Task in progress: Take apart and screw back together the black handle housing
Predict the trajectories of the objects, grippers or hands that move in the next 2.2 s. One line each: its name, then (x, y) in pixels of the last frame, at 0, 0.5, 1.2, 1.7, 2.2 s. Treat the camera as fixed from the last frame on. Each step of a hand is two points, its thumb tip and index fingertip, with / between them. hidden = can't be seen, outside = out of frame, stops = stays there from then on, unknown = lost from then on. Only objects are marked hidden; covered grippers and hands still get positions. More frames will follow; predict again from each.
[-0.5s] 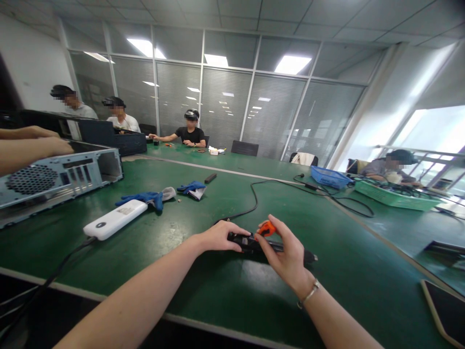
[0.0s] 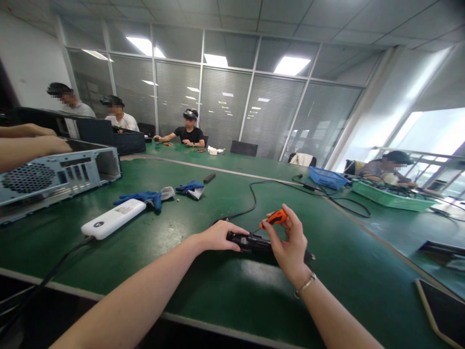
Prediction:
orange and black screwdriver: (272, 220) (257, 207) (263, 211) stops
right hand: (266, 225)/(282, 207) (257, 213)/(259, 192) (260, 213)/(268, 194) (258, 216)/(267, 196) (256, 219)/(265, 198)

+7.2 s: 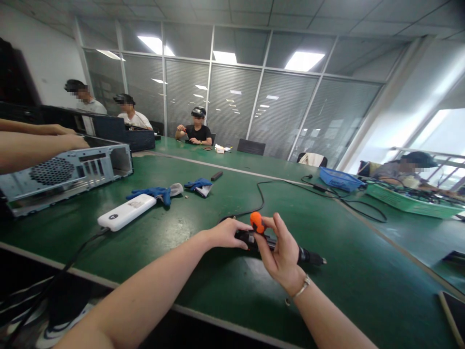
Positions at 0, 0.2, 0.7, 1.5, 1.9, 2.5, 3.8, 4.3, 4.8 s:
orange and black screwdriver: (257, 224) (250, 242) (252, 277) (259, 279) stops
black corded electric screwdriver: (275, 246) (293, 253) (278, 247) (276, 232) (346, 232) (382, 242) (393, 258) (401, 267) (364, 241)
black handle housing half: hidden hidden hidden (271, 229) (346, 229) (380, 239) (263, 242) (264, 249) (266, 251)
left hand: (248, 252)/(253, 240) (247, 249)/(255, 237) (248, 251)/(257, 231) (249, 238)/(254, 220) (244, 233)/(247, 227) (243, 234)/(245, 232) (245, 252)/(252, 228) (244, 254)/(247, 238) (244, 256)/(248, 240)
right hand: (258, 236)/(270, 216) (251, 253)/(245, 232) (256, 287)/(243, 264) (291, 246)/(287, 234) (351, 241)/(359, 244) (392, 247)/(394, 255) (279, 252)/(273, 242) (350, 232)/(363, 230) (369, 249)/(372, 248)

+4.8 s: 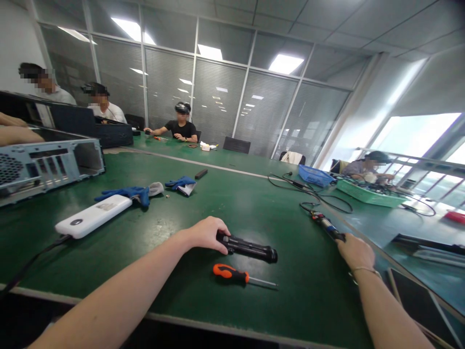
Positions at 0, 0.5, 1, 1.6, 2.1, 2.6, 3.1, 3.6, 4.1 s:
black corded electric screwdriver: (333, 232) (259, 222) (247, 230) (244, 228) (240, 227) stops
black handle housing half: (247, 248) (246, 249) (246, 250) (242, 223) stops
left hand: (226, 255)/(230, 239) (227, 256)/(230, 240) (227, 258)/(229, 242) (226, 231)/(231, 216) (218, 229)/(227, 216) (217, 229)/(226, 216) (216, 228)/(227, 218) stops
right hand: (337, 238)/(340, 238) (273, 231)/(270, 216) (262, 238)/(258, 226) (258, 236)/(253, 222) stops

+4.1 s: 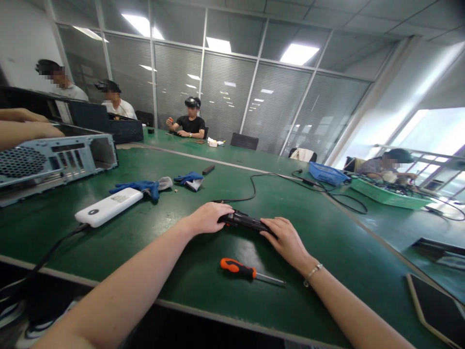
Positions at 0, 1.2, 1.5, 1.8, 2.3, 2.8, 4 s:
orange and black screwdriver: (247, 270) (247, 270) (247, 270) (247, 270) (247, 270) (247, 270) (269, 219)
black corded electric screwdriver: (248, 222) (250, 220) (250, 222) (250, 221) (256, 228) (257, 228) (259, 231)
black handle housing half: (247, 219) (248, 217) (248, 219) (248, 218) (254, 225) (256, 225) hidden
left hand: (225, 224)/(236, 214) (226, 218)/(235, 207) (226, 220)/(236, 209) (226, 223)/(234, 210) (232, 227)/(241, 215) (231, 228)/(238, 215) (236, 231)/(243, 218)
right hand: (263, 232)/(259, 221) (265, 227)/(260, 219) (263, 229)/(261, 220) (264, 231)/(260, 221) (275, 233)/(271, 229) (275, 234)/(272, 231) (265, 226)/(278, 209)

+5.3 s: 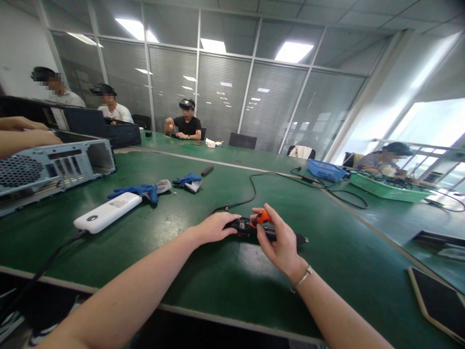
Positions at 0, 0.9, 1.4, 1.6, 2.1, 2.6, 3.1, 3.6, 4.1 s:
orange and black screwdriver: (261, 218) (262, 218) (261, 219) (262, 220) (263, 217) (264, 216) (274, 208) (272, 207) (267, 206)
left hand: (237, 233)/(244, 219) (236, 233)/(243, 219) (237, 233)/(244, 220) (236, 233)/(243, 219) (236, 233)/(243, 219) (237, 233)/(242, 214) (239, 242)/(245, 229) (242, 242)/(252, 226) (241, 243)/(252, 227)
right hand: (260, 228)/(264, 207) (261, 227)/(267, 205) (260, 228)/(266, 206) (259, 225)/(264, 207) (260, 225)/(267, 204) (262, 225)/(271, 203) (270, 215)/(285, 193) (267, 213)/(283, 190) (263, 214)/(276, 191)

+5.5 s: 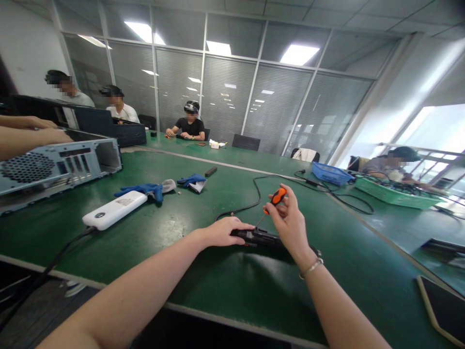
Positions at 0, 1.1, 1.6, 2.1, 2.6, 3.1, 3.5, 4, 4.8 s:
orange and black screwdriver: (274, 201) (273, 201) (276, 205) (280, 208) (246, 222) (240, 222) (243, 220) (241, 222) (241, 224)
black corded electric screwdriver: (270, 241) (269, 239) (269, 240) (268, 240) (274, 242) (279, 243) stops
right hand: (269, 206)/(280, 186) (269, 207)/(282, 186) (271, 209)/(284, 186) (271, 215)/(294, 195) (245, 229)/(247, 214) (242, 229)/(239, 211) (243, 230)/(243, 210) (241, 231)/(240, 213) (241, 233)/(239, 214)

